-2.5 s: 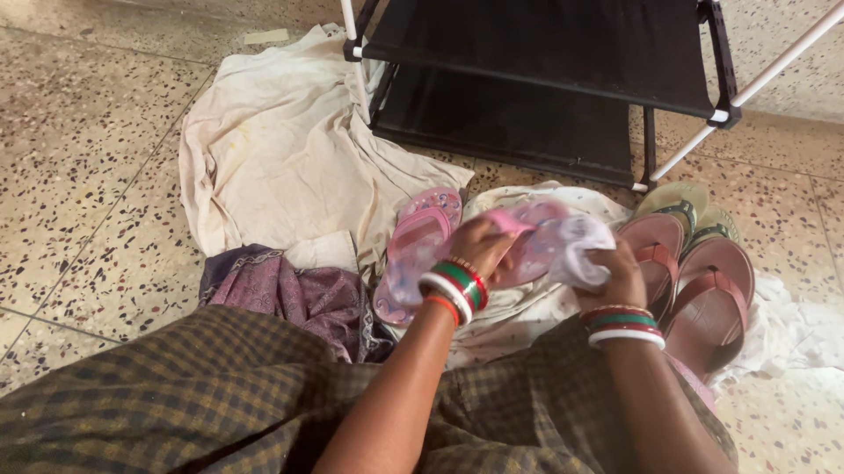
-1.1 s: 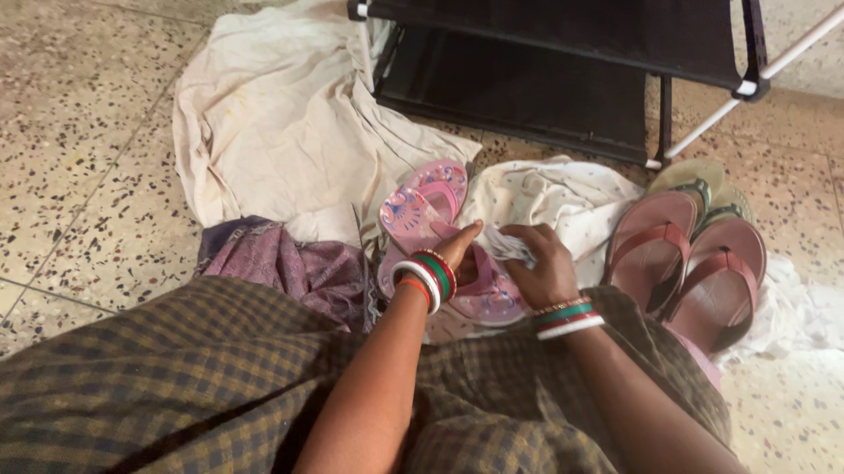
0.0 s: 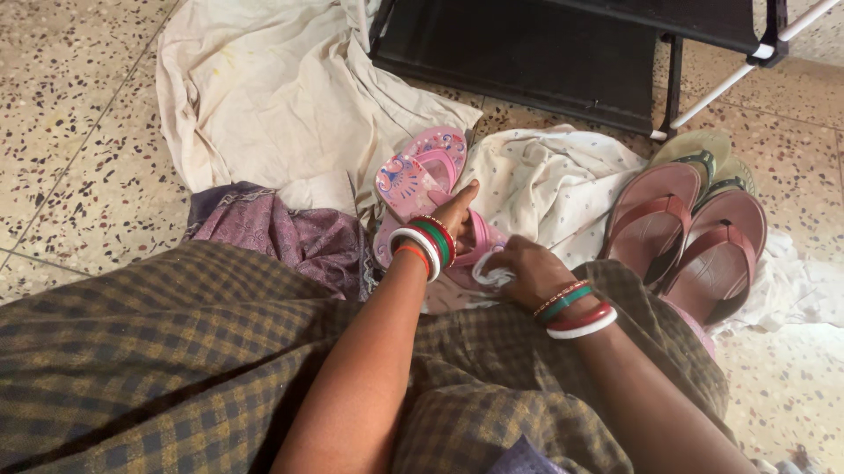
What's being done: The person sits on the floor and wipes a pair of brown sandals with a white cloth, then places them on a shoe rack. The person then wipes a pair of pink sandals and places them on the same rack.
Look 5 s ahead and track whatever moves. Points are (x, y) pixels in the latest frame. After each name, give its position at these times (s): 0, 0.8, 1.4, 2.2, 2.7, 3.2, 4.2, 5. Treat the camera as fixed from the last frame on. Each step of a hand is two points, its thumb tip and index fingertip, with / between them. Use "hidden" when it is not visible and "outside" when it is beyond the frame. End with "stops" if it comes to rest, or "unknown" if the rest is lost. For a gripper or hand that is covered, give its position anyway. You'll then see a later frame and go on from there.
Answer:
pink patterned flip-flop: (446, 230) (444, 224) (486, 205) (486, 215) (482, 192) (477, 181) (434, 173) (476, 192)
small white wiping cloth: (489, 269) (506, 253) (528, 182) (499, 191) (478, 233) (473, 253) (474, 190) (536, 218)
left hand: (473, 181)/(465, 200) (470, 194)/(471, 198) (482, 205)/(486, 209) (458, 171)/(494, 200) (466, 166)/(482, 184) (482, 184)/(476, 182) (457, 202)/(462, 174) (475, 141)/(490, 135)
right hand: (497, 290)/(486, 269) (517, 266)/(505, 239) (528, 200)/(532, 168) (505, 206)/(496, 176) (482, 247)/(474, 218) (479, 263)/(467, 237) (478, 215)/(477, 180) (544, 229)/(545, 204)

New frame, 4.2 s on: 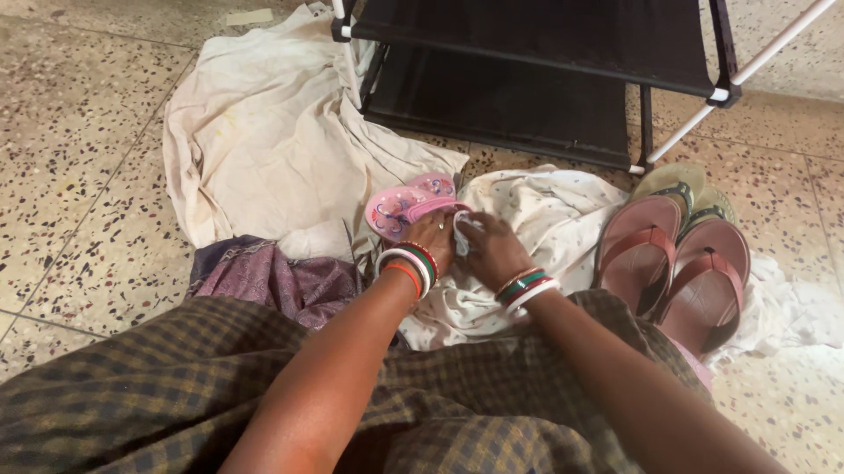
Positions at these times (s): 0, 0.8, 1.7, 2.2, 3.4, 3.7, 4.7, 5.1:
pink patterned flip-flop: (425, 217) (465, 233) (473, 237) (470, 236) (482, 249) (473, 245) (488, 248) (476, 230)
small white wiping cloth: (463, 232) (524, 256) (473, 284) hidden (508, 201) (470, 219) (533, 251) (550, 243)
left hand: (448, 244)/(451, 216) (461, 186)/(475, 180) (457, 219)/(463, 197) (455, 221)/(461, 196) (465, 195)/(483, 215) (449, 182)/(478, 191) (456, 199)/(479, 224) (512, 261)/(505, 243)
right hand: (468, 255)/(465, 223) (531, 266)/(531, 242) (484, 305)/(477, 282) (469, 252)/(469, 234) (511, 213)/(514, 186) (483, 236)/(473, 213) (530, 262)/(538, 233) (545, 247)/(560, 227)

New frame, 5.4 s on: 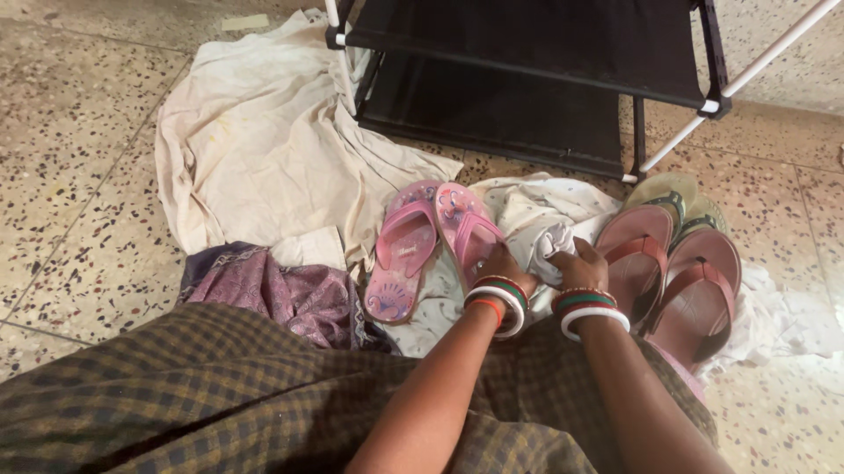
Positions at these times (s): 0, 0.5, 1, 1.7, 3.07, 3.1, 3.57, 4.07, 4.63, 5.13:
pink patterned flip-flop: (475, 246) (487, 255) (477, 241) (505, 233) (479, 239) (479, 241) (502, 240) (671, 107) hidden hidden
small white wiping cloth: (553, 248) (566, 229) (476, 269) (542, 178) (530, 283) (530, 283) (530, 283) (530, 283) hidden hidden
left hand: (527, 278)/(506, 253) (487, 254)/(476, 249) (468, 255)/(462, 236) (487, 255)/(489, 215) (460, 269)/(444, 235) (460, 270)/(445, 233) (485, 249)/(484, 246) (617, 210)/(611, 151) outside outside
right hand: (553, 256)/(557, 240) (562, 238)/(575, 217) (497, 289)/(475, 262) (557, 187)/(552, 158) (486, 289)/(507, 265) (488, 288)/(510, 266) (522, 275)/(519, 265) (680, 250)/(681, 183) outside unknown

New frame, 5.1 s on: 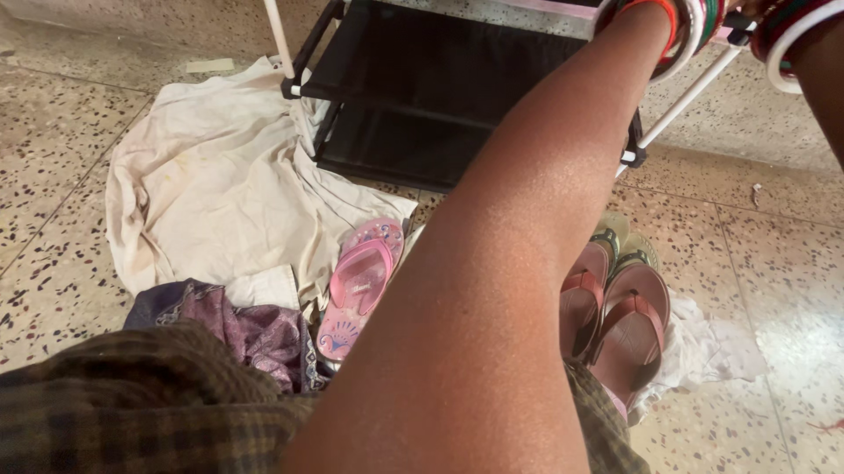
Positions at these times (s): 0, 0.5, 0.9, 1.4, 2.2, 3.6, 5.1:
left hand: (748, 18)/outside (713, 46)/outside (664, 94)/(692, 8) (651, 85)/(670, 10) (657, 79)/(666, 27) (638, 95)/(677, 12) (441, 308)/(444, 258)

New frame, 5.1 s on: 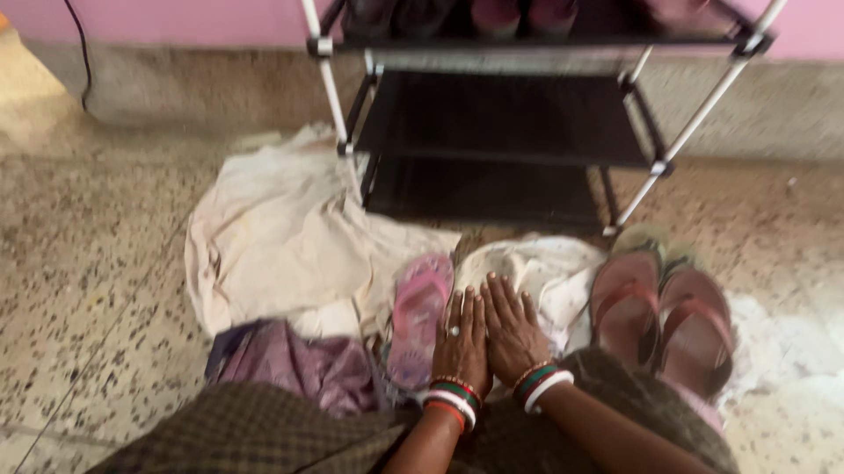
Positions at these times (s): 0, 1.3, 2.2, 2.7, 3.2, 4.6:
pink patterned flip-flop: (418, 320) (414, 301) (465, 342) (480, 327) (472, 319) (456, 343)
small white wiping cloth: hidden (510, 325) (520, 301) (504, 321) (512, 306) (444, 333)
left hand: (479, 343)/(474, 294) (434, 338)/(420, 308) (475, 368)/(478, 353) (486, 323)/(487, 313) (469, 295)/(456, 291) (407, 307)/(443, 311)
right hand: (487, 327)/(486, 286) (514, 337)/(501, 311) (528, 305)/(521, 283) (517, 318)/(504, 302) (521, 310)/(509, 291) (450, 339)/(440, 329)

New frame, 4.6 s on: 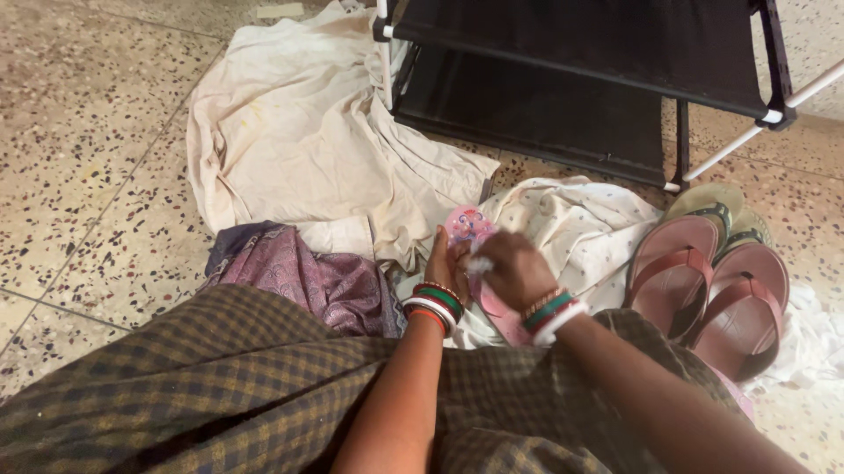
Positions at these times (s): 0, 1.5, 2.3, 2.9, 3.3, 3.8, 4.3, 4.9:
pink patterned flip-flop: (485, 274) (490, 281) (492, 274) (479, 252) (471, 253) (478, 255) (495, 267) (497, 268)
small white wiping cloth: (480, 263) (471, 261) (526, 281) (481, 310) (514, 322) (509, 326) (547, 255) (523, 255)
left hand: (438, 228)/(476, 238) (441, 234)/(462, 237) (485, 254)/(474, 222) (473, 226)/(471, 218) (493, 236)/(486, 230) (517, 237)/(498, 235) (515, 255)/(499, 257) (512, 260)/(506, 255)
right hand: (487, 271)/(477, 258) (480, 270)/(466, 263) (530, 277)/(522, 266) (486, 311)/(475, 303) (522, 320)/(506, 310) (515, 323)/(502, 312) (552, 245)/(543, 234) (521, 257)/(520, 244)

